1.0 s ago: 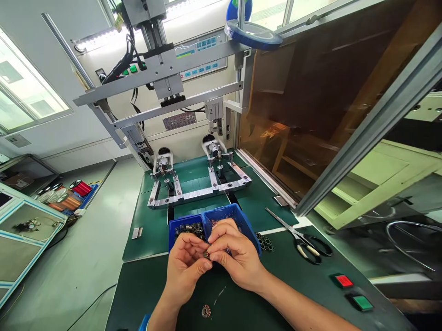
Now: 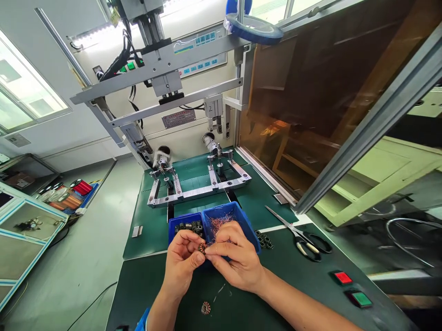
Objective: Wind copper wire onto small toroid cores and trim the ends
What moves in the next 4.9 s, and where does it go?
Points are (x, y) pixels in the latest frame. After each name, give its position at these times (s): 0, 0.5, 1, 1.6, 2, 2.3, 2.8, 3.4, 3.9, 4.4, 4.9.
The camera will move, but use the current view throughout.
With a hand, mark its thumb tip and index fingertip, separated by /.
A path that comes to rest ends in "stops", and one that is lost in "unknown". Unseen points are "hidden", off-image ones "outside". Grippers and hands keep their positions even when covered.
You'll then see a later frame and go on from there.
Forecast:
black and cream handled scissors: (295, 231) (295, 231) (295, 231) (295, 231) (295, 231) (299, 233) (288, 260) (256, 254) (262, 257) (304, 244) (298, 242)
copper-wound toroid core: (202, 248) (204, 251) (209, 256) (211, 257) (213, 258) (212, 258) (222, 252) (224, 253) (226, 255) hidden hidden
left hand: (203, 254)/(196, 239) (208, 256)/(198, 241) (209, 253)/(215, 247) (217, 257)/(222, 267) (210, 247)/(214, 256) (210, 245)/(213, 253) (224, 239)/(224, 245) (234, 242)/(229, 246) (238, 243)/(231, 248) (161, 262)/(163, 263) (155, 266)/(157, 263)
right hand: (211, 250)/(207, 251) (210, 247)/(205, 249) (210, 248)/(208, 252) (207, 251)/(212, 255) (287, 228)/(287, 222) (307, 239)/(305, 231) (297, 276)/(274, 257) (265, 271)/(249, 260) (267, 270)/(256, 264) (308, 251)/(300, 241) (210, 322)/(201, 301)

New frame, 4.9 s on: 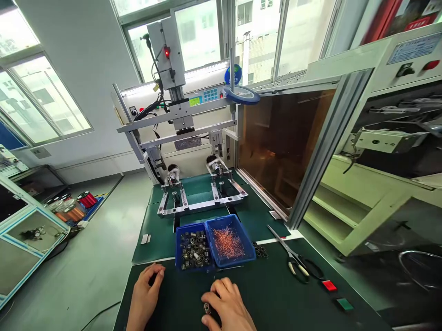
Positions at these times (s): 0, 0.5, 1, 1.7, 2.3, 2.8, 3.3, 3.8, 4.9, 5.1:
copper-wound toroid core: (207, 308) (203, 242) (204, 242) (204, 242) (183, 231) (205, 243) (202, 246) (203, 247) (201, 240) (201, 239)
small metal sleeve: hidden hidden (205, 247) (206, 245) (194, 255) hidden hidden hidden hidden hidden
left hand: (163, 269)/(164, 269) (202, 242)/(201, 224) (204, 245)/(201, 248) (203, 245)/(202, 246) (182, 231)/(183, 232) (204, 245)/(201, 245) (201, 243)/(200, 245) (202, 245)/(202, 245) (202, 248)/(199, 241) (203, 250)/(198, 243)
right hand: (211, 326)/(204, 306) (194, 257)/(192, 243) (208, 242)/(203, 245) (209, 247)/(206, 242) (200, 259)/(195, 251) (208, 239)/(206, 240) (203, 249)/(199, 245) (205, 248)/(202, 249) (208, 248)/(206, 247) (209, 248)/(204, 247)

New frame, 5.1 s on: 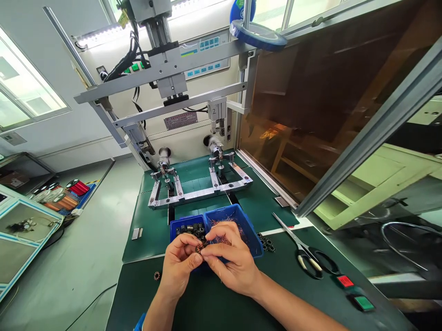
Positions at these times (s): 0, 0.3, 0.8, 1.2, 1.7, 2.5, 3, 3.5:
copper-wound toroid core: (199, 248) (201, 250) (203, 261) hidden hidden (209, 258) (204, 258) (208, 256)
left hand: (202, 256)/(196, 246) (201, 255)/(197, 243) (203, 263)/(207, 243) (212, 259)/(216, 257) (214, 256)/(219, 268) (206, 250)/(210, 255) (201, 248)/(205, 249) (208, 246)/(210, 249)
right hand: (210, 252)/(203, 254) (206, 249)/(202, 244) (205, 254)/(203, 260) (208, 252)/(206, 255) (208, 250)/(210, 256) (269, 236)/(265, 227) (308, 253)/(305, 247) unknown

